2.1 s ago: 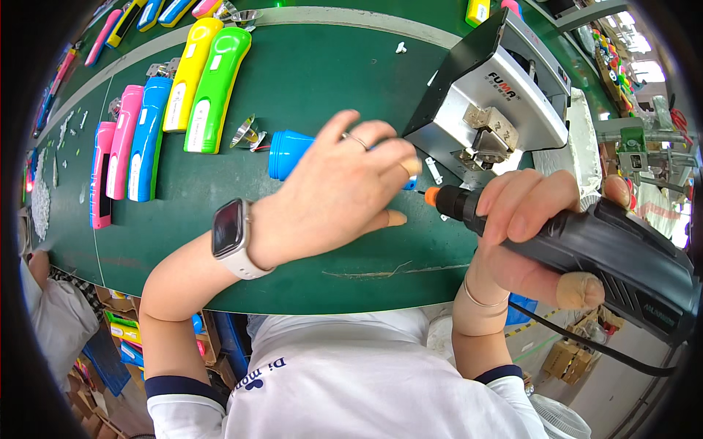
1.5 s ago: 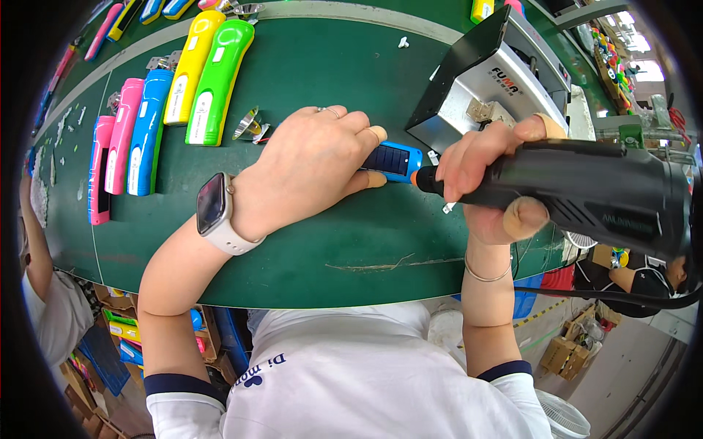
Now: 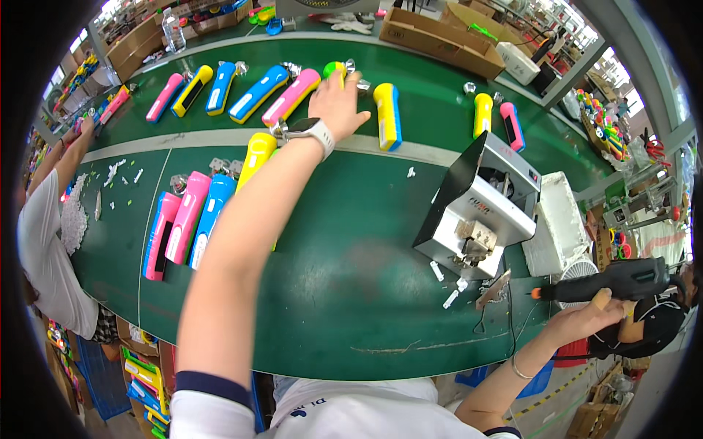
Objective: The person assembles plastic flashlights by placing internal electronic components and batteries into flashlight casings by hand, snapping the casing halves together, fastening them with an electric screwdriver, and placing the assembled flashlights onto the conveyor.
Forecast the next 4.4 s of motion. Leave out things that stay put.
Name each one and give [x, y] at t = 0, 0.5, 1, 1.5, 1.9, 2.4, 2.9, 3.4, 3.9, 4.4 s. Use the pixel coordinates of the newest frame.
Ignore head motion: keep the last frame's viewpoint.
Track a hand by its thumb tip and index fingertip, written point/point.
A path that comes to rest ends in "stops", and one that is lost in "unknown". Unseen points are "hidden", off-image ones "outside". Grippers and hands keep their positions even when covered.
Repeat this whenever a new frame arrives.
black electric screwdriver: [610, 282] [591, 264] [552, 251] [501, 271] [508, 282] [555, 251] [501, 282] [572, 271] [596, 272] [596, 272]
green and yellow flashlight: [334, 79] [394, 199] [362, 273] [358, 279] [359, 272] [364, 262] [363, 260] [352, 293] [350, 292] [357, 295]
left hand: [361, 114]/[353, 76] [380, 221]/[415, 175] [383, 300]/[397, 273] [381, 305]/[398, 279] [371, 300]/[397, 272] [371, 281]/[383, 248] [372, 280]/[383, 248] [343, 312]/[345, 280] [344, 311]/[346, 280] [342, 311]/[357, 279]
right hand: [610, 293]/[634, 299] [627, 288]/[596, 203] [597, 259]/[555, 188] [516, 285]/[486, 216] [522, 314]/[497, 233] [602, 253]/[564, 192] [485, 309]/[469, 230] [584, 312]/[601, 257] [374, 310]/[383, 282] [376, 299]/[380, 280]

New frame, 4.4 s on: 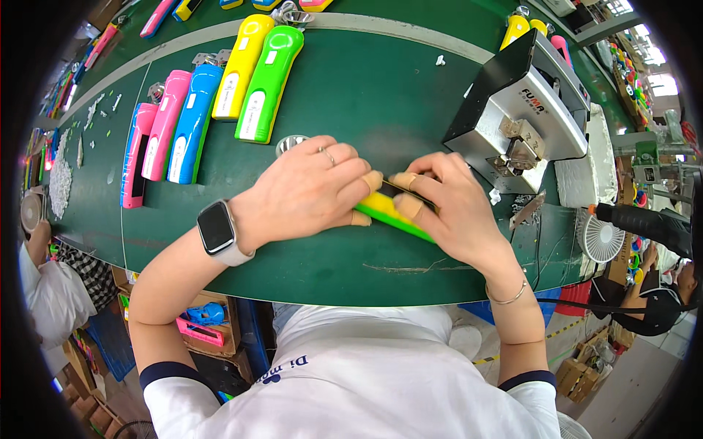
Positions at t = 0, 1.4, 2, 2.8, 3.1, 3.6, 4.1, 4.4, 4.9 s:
black electric screwdriver: [648, 224] [655, 208] [609, 196] [640, 210] [630, 186] [588, 190] [624, 200] stops
green and yellow flashlight: [373, 201] [448, 12] stops
pink and yellow flashlight: [315, 3] [375, 173] [376, 174] [385, 155] [386, 157] [387, 153] [374, 200] [369, 205] [373, 197]
left hand: [354, 221]/[375, 180] [410, 216]/[439, 177] [411, 210]/[427, 178] [408, 187]/[427, 150] [405, 182]/[414, 147] [406, 180]/[413, 147] [361, 224]/[373, 185] [370, 228]/[378, 185] [370, 224]/[380, 176]
right hand: [398, 206]/[403, 183] [666, 204]/[664, 150] [606, 191]/[586, 118] [648, 185]/[656, 152] [649, 185]/[632, 116] [530, 195]/[540, 120] [635, 255]/[650, 219] [402, 227]/[415, 189] [400, 216]/[407, 198]

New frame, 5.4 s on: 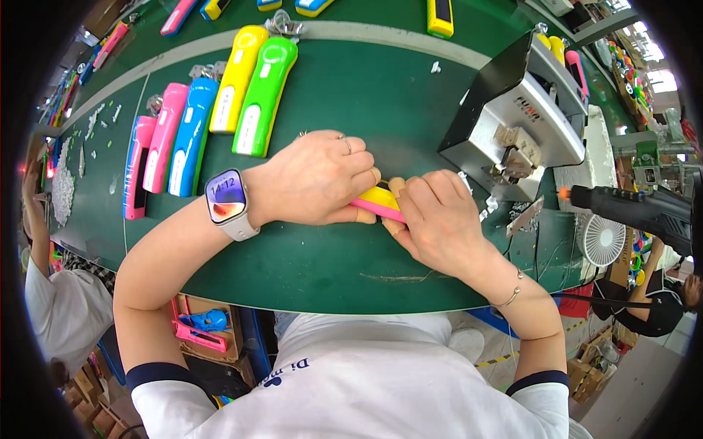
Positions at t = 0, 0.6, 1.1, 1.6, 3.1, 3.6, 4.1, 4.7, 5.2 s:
black electric screwdriver: [637, 211] [643, 237] [641, 173] [595, 220] [569, 207] [639, 223] stops
pink and yellow flashlight: [368, 200] [448, 9] stops
blue and yellow flashlight: [314, 5] outside [389, 194] [377, 193] [373, 168] [336, 244] [310, 231] [347, 219] [360, 186]
left hand: [358, 218]/[368, 177] outside [402, 233]/[422, 192] [401, 227]/[415, 195] [397, 195]/[409, 159] [380, 230]/[376, 195] [358, 250]/[357, 210] [356, 235]/[355, 199] [361, 213]/[375, 169]
right hand: [398, 224]/[397, 188] [641, 249]/[637, 198] [631, 148]/[629, 113] [596, 231]/[577, 136] [513, 212]/[528, 131] [571, 200]/[568, 174] [384, 245]/[395, 207] [385, 232]/[397, 206] [604, 304]/[596, 274]

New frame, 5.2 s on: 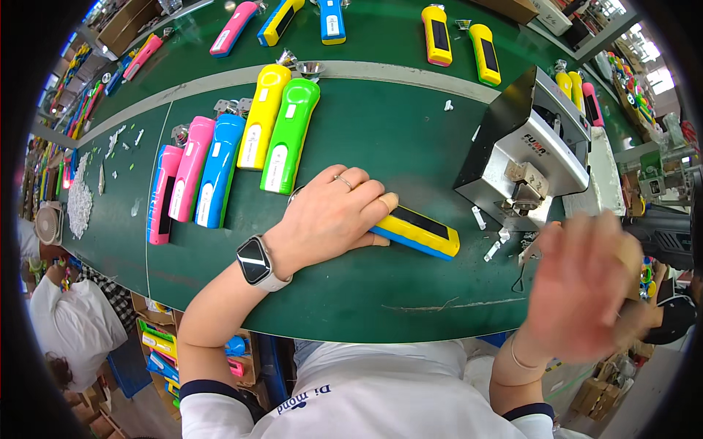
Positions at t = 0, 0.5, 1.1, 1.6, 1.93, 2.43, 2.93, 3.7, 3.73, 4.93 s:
black electric screwdriver: [659, 233] [659, 233] [659, 233] [659, 233] [659, 233] [659, 233] [659, 233] [659, 233] [659, 233] [646, 257]
blue and yellow flashlight: [384, 219] [382, 228] [385, 224] [385, 225] [386, 225] [385, 227] [385, 225] [384, 224] [384, 225] [436, 44]
blue and yellow flashlight: [332, 21] [332, 21] [332, 21] [332, 21] [332, 21] [332, 21] [332, 21] [332, 21] [332, 21] [362, 15]
left hand: [379, 243]/[392, 202] [375, 251]/[385, 213] [377, 248]/[386, 209] [374, 251]/[385, 210] [374, 252]/[385, 210] [374, 250]/[385, 209] [376, 249]/[384, 206] [375, 242]/[382, 206] [374, 241]/[381, 206] [374, 42]/[342, 26]

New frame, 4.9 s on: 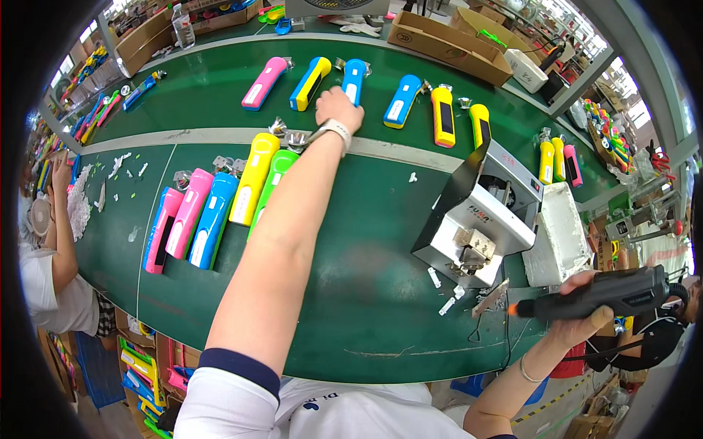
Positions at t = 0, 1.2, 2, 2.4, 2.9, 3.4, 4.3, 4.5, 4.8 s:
black electric screwdriver: [599, 296] [510, 276] [492, 266] [564, 266] [520, 279] [517, 282] [597, 297] stops
blue and yellow flashlight: [353, 83] [354, 271] [355, 270] [359, 259] [360, 259] [359, 267] [351, 294] [348, 290] [357, 287]
left hand: [362, 109]/[336, 91] [385, 300]/[397, 272] [385, 298]/[397, 272] [380, 281]/[392, 252] [377, 279]/[383, 250] [371, 288]/[387, 253] [343, 310]/[345, 283] [345, 308]/[349, 278] [343, 301]/[358, 268]
right hand: [610, 314]/[615, 254] [551, 313]/[512, 221] [491, 289]/[466, 214] [599, 269]/[580, 204] [561, 308]/[531, 224] [529, 323]/[505, 224] [368, 309]/[377, 286] [369, 303]/[377, 281] [373, 303]/[382, 277]

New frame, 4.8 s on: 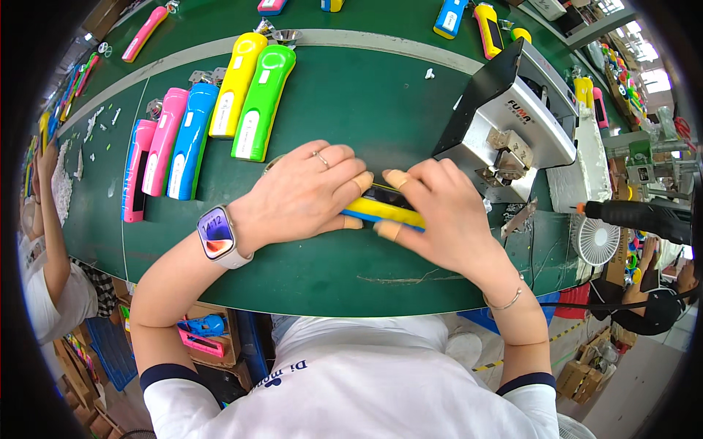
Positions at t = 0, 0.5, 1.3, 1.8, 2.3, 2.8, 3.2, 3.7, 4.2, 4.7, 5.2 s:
black electric screwdriver: [643, 217] [643, 217] [639, 252] [633, 162] [595, 202] [571, 194] [619, 234] [595, 217] [572, 190] [635, 188] [635, 188]
blue and yellow flashlight: [368, 202] [361, 188] [402, 7] [402, 7] [402, 7] [402, 7] [402, 7] [402, 7] [402, 7] [402, 7] hidden
blue and yellow flashlight: [332, 4] [332, 4] outside [393, 188] [381, 181] [378, 180] [388, 168] [390, 167] [389, 169] [371, 217] [367, 207]
left hand: [352, 221]/[369, 179] [354, 211]/[362, 172] outside [407, 216]/[416, 184] [402, 225]/[416, 190] [404, 223]/[414, 188] [383, 208]/[394, 169] [389, 200]/[398, 162] [389, 198]/[399, 160] [354, 243]/[362, 204] [361, 240]/[363, 205]
right hand: [388, 221]/[398, 189] [388, 216]/[391, 192] [632, 251]/[642, 215] [622, 142]/[614, 108] [602, 213]/[578, 121] [502, 212]/[505, 128] [632, 256]/[646, 168] [618, 227]/[599, 144] [522, 206]/[514, 123] [405, 252]/[423, 203] [387, 236]/[398, 210]

